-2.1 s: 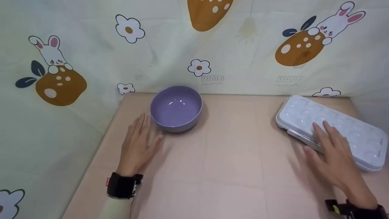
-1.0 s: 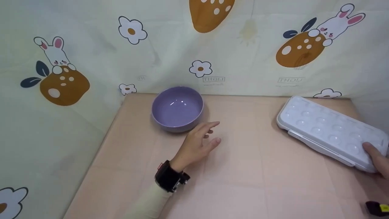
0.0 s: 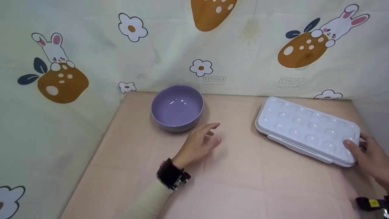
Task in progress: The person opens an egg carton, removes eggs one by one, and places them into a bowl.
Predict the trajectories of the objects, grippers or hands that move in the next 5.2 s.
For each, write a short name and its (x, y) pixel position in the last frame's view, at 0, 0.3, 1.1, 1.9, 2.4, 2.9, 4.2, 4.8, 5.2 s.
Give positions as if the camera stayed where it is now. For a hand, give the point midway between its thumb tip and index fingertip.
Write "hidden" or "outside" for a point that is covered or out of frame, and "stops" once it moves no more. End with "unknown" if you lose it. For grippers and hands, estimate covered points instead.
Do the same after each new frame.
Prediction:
white plastic egg carton: (308, 131) (291, 130) (265, 135) (264, 134) (261, 130) stops
purple bowl: (177, 108) (177, 108) (177, 108) (177, 108) (177, 108) (177, 108) (177, 108) (179, 112) (181, 119)
left hand: (217, 133) (217, 132) (219, 131) (217, 130) (217, 125) (216, 124) (152, 112) (153, 116) (154, 121)
right hand: (351, 139) (331, 133) (301, 131) (297, 129) (296, 125) (296, 122) (234, 117) (211, 121) (202, 129)

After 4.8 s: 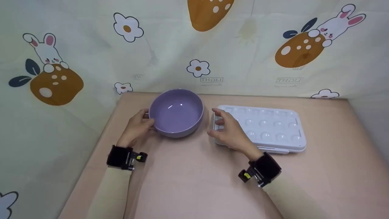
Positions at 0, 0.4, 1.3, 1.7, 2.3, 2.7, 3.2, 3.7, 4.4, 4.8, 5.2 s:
purple bowl: (176, 113) (179, 120) (179, 127) stops
left hand: (151, 117) (151, 122) (152, 128) (149, 120) (213, 131) (235, 142) (237, 140) (238, 138) (240, 136) stops
right hand: (208, 122) (200, 130) (197, 139) (209, 135) (249, 134) (264, 145) (264, 143) (263, 141) stops

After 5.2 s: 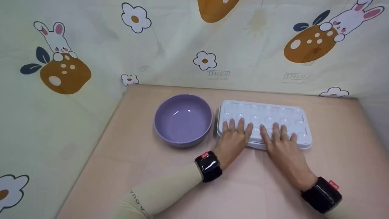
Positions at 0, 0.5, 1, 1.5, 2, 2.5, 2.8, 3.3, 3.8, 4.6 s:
white plastic egg carton: (264, 124) (264, 123) (264, 124) (265, 122) (267, 121) (265, 119) (265, 118) (266, 114) (266, 111) (266, 108)
left hand: (244, 130) (245, 130) (244, 131) (243, 134) (243, 120) (244, 99) (242, 94) (237, 82) (233, 69) (226, 65)
right hand: (265, 135) (266, 135) (267, 135) (274, 137) (305, 126) (308, 134) (301, 138) stops

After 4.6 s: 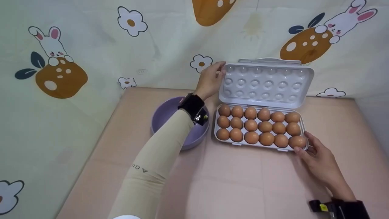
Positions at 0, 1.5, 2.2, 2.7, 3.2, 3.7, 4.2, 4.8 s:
left hand: (223, 68) (222, 80) (216, 98) (212, 127) (207, 133) (204, 132) (202, 130) (201, 130)
right hand: (298, 140) (298, 141) (288, 133) (275, 132) (259, 131) (248, 128) (222, 131) (220, 139)

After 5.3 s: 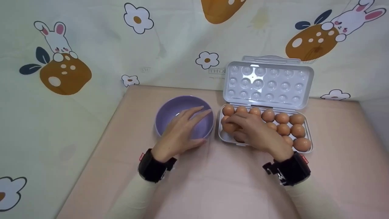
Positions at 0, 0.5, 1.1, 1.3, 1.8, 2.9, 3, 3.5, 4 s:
brown egg: (230, 127) (240, 119) (244, 121) (242, 120) (241, 121) (193, 113) (191, 115) (185, 121) (184, 124)
left hand: (206, 128) (208, 124) (215, 122) (224, 121) (239, 122) (192, 117) (189, 118) (184, 122) (183, 124)
right hand: (226, 130) (239, 121) (246, 122) (244, 121) (242, 121) (242, 127) stops

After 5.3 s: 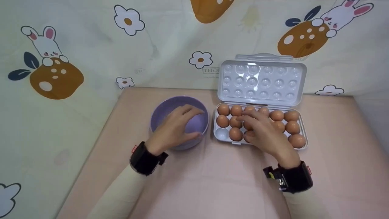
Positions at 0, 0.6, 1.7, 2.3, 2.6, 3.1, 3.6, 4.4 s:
brown egg: (236, 134) (236, 134) (239, 130) (242, 115) (238, 119) (232, 123) (221, 119) (181, 113)
left hand: (199, 125) (212, 130) (211, 128) (216, 122) (224, 123) (229, 125) (219, 121) (179, 117)
right hand: (241, 128) (234, 135) (234, 131) (242, 116) (238, 118) (232, 122) (235, 127) (242, 126)

